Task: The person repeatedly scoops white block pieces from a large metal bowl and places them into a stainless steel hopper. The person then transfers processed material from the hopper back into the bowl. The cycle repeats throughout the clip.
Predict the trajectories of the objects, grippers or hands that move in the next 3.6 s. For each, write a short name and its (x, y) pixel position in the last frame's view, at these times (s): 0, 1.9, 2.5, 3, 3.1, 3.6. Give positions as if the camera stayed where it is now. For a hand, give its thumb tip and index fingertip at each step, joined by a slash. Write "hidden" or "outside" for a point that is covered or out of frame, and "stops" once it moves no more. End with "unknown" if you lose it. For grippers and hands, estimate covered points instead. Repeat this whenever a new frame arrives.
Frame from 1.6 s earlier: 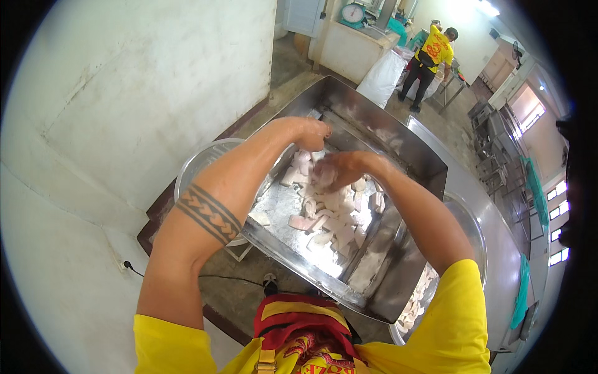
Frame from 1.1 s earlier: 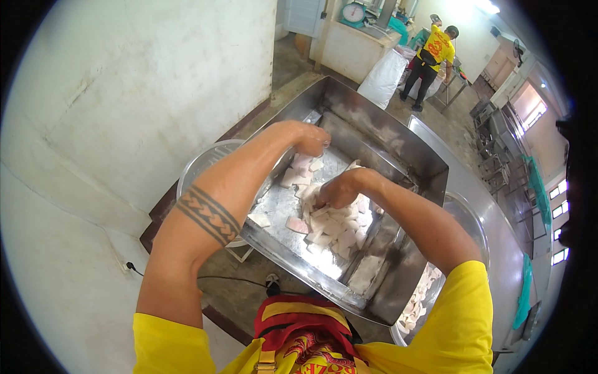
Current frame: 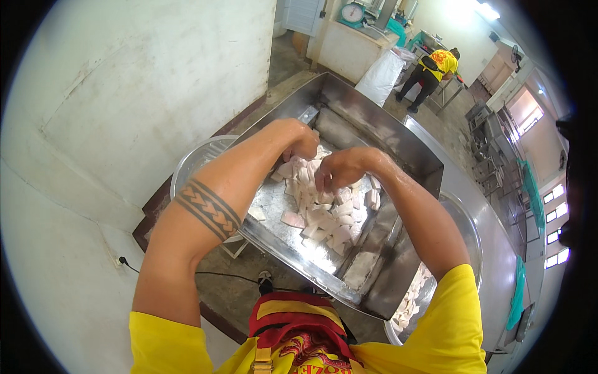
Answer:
pile of white block pieces: (322, 204) (313, 191) (309, 187) stops
left hand: (302, 153)/(302, 152) (308, 165)/(302, 156) stops
right hand: (330, 193)/(317, 192) (323, 207)/(326, 186) (326, 198)/(327, 183) (341, 231)/(334, 227) (349, 247)/(342, 251) (349, 237)/(349, 237)

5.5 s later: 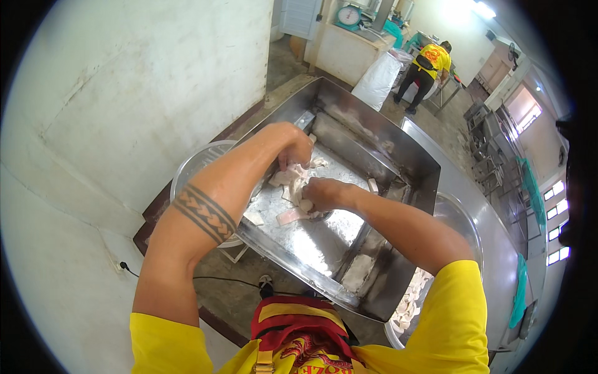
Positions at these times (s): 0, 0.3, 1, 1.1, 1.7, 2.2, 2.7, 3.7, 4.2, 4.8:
pile of white block pieces: (295, 189) (304, 188) (308, 195) (310, 197) (309, 200) (309, 205) (305, 199) (312, 200) stops
left hand: (304, 168)/(301, 158) (304, 164)/(298, 156) (287, 186)/(288, 176) (294, 190)/(298, 185) (291, 175)/(289, 166) (290, 201)/(293, 198) (302, 147)/(312, 144) (306, 152)/(314, 144) (296, 162)/(310, 137) (297, 154)/(308, 148)
right hand: (314, 208)/(313, 197) (332, 197)/(335, 179) (342, 196)/(345, 182) (335, 196)/(336, 183) (318, 200)/(320, 200) (328, 198)/(316, 195) (324, 211)/(324, 212) (319, 206)/(312, 178) (332, 178)/(330, 177) (327, 179)/(320, 177)

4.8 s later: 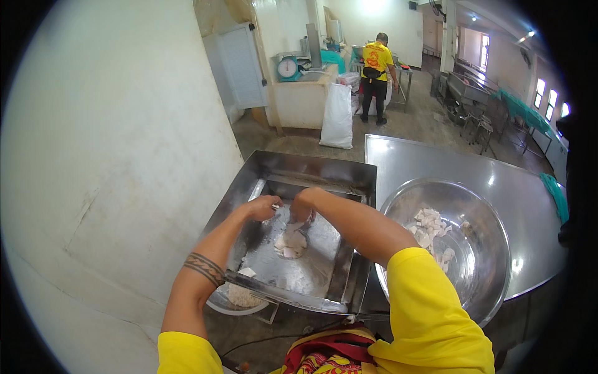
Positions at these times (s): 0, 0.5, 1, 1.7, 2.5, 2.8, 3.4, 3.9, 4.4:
handful of white block pieces: hidden hidden hidden (406, 280) (415, 313) (417, 288) (457, 232) (390, 144) (289, 245)
left hand: (272, 216)/(281, 207) (270, 213)/(273, 198) (330, 166)/(334, 163) (406, 258)/(395, 249) (417, 288)/(394, 298) (418, 268)/(406, 281) (452, 215)/(446, 224) (384, 108)/(396, 118) (284, 207)/(283, 205)
right hand: (301, 225)/(298, 226) (354, 179)/(347, 175) (456, 257)/(456, 258) (416, 267)/(412, 261) (428, 288)/(416, 299) (428, 269)/(416, 272) (471, 217)/(461, 213) (417, 112)/(399, 111) (300, 236)/(297, 240)

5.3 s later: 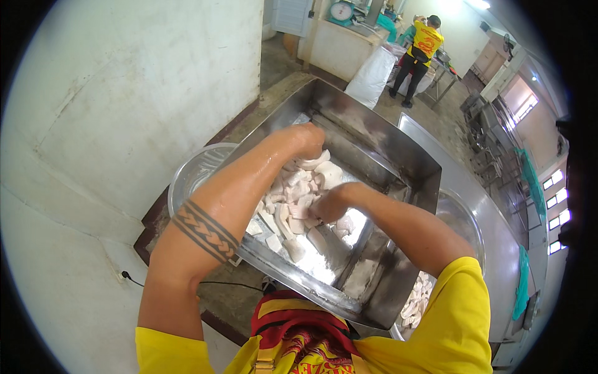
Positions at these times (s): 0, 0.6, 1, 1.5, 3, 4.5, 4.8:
handful of white block pieces: (301, 198) (309, 196) (316, 202) (318, 203) (329, 212) (321, 206) (323, 209)
right hand: (328, 215)/(320, 216) (309, 218)/(303, 211) (333, 205)/(326, 209) (315, 193)/(306, 185) (314, 214)/(307, 212) (335, 210)/(327, 174) (329, 205)/(323, 176)

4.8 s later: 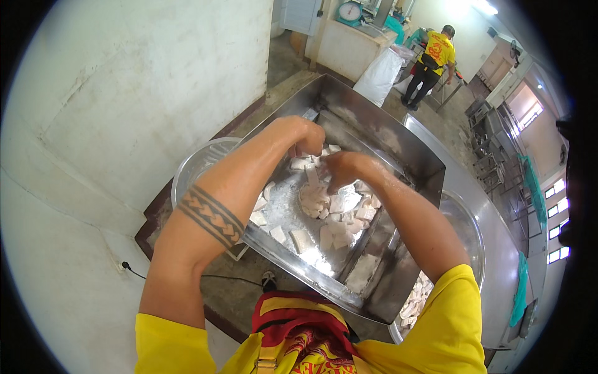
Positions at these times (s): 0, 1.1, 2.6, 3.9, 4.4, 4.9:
handful of white block pieces: (327, 204) (327, 207) (323, 209) (319, 204) (310, 208) (313, 208)
left hand: (314, 153)/(311, 148) (309, 154)/(309, 152) (298, 181)/(294, 173) (310, 152)/(307, 153) (310, 153)/(305, 155) (308, 151)/(302, 156)
right hand: (334, 200)/(328, 172) (320, 197)/(323, 187) (342, 223)/(337, 209) (327, 192)/(324, 163) (327, 211)/(324, 214) (308, 202)/(304, 183)

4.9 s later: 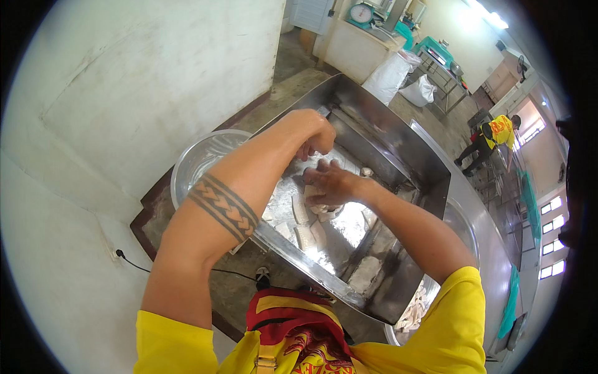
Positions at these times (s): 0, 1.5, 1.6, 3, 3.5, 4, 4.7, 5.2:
left hand: (316, 148)/(310, 153) (310, 165)/(301, 167) (310, 166)/(301, 168) (316, 143)/(323, 146) (320, 139)/(326, 139) (324, 142)/(322, 147) (319, 164)/(328, 160) (444, 155)/(445, 150)
right hand: (313, 199)/(310, 180) (334, 218)/(337, 220) (335, 216)/(340, 217) (344, 189)/(348, 182) (301, 206)/(288, 182) (310, 219)/(297, 209) (397, 176)/(390, 165) (421, 283)/(428, 286)

